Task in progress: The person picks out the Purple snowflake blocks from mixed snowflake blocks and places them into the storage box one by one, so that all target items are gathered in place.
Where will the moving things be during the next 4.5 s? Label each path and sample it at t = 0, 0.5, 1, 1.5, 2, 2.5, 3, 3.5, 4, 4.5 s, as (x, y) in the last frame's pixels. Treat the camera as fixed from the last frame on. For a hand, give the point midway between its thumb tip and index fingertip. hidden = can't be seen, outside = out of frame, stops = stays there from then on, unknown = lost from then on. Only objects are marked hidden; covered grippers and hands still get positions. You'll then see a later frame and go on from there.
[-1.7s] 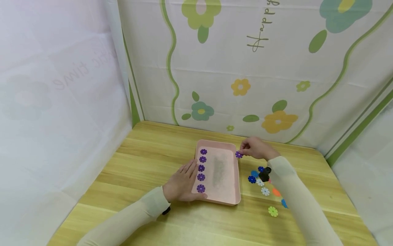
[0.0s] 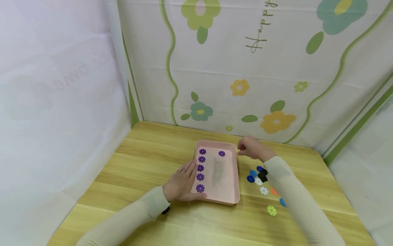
purple snowflake block: (279, 185) (279, 185) (279, 185) (279, 184) (278, 184) (275, 177) (251, 164) (226, 162) (223, 160) (222, 161)
right hand: (239, 154) (271, 172) (282, 187) (280, 189) (280, 187) (277, 177) (253, 164) (228, 161) (224, 159) (223, 160)

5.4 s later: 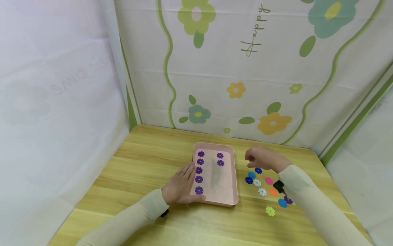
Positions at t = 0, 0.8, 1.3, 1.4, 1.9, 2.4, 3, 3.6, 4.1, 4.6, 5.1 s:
purple snowflake block: (284, 190) (284, 190) (284, 190) (284, 190) (284, 189) (286, 186) (273, 173) (238, 162) (223, 166) (222, 170) (221, 171)
right hand: (247, 166) (286, 190) (288, 192) (287, 193) (286, 193) (288, 191) (274, 175) (239, 162) (224, 165) (221, 170) (222, 166)

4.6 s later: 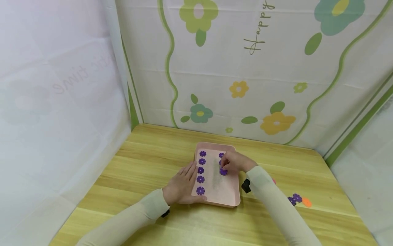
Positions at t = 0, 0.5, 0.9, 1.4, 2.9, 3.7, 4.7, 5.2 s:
purple snowflake block: (297, 198) (297, 198) (297, 198) (297, 198) (296, 196) (294, 194) (253, 176) (229, 177)
right hand: (223, 170) (224, 167) (240, 166) (273, 177) (298, 200) (296, 196) (255, 176) (231, 175)

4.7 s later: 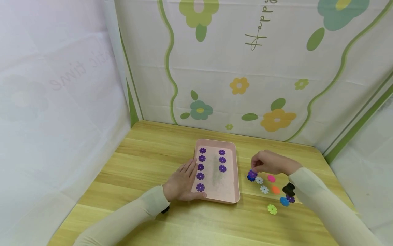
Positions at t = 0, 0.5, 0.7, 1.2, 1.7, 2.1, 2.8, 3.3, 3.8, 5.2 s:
purple snowflake block: (253, 173) (229, 174) (225, 174) (223, 178) stops
purple snowflake block: (290, 199) (290, 199) (290, 199) (290, 199) (290, 199) (290, 199) (290, 199) (291, 199) (290, 197) (236, 176)
right hand: (255, 173) (231, 172) (227, 173) (224, 176) (227, 172) (248, 172) (289, 193) (291, 202) (291, 201) (238, 176)

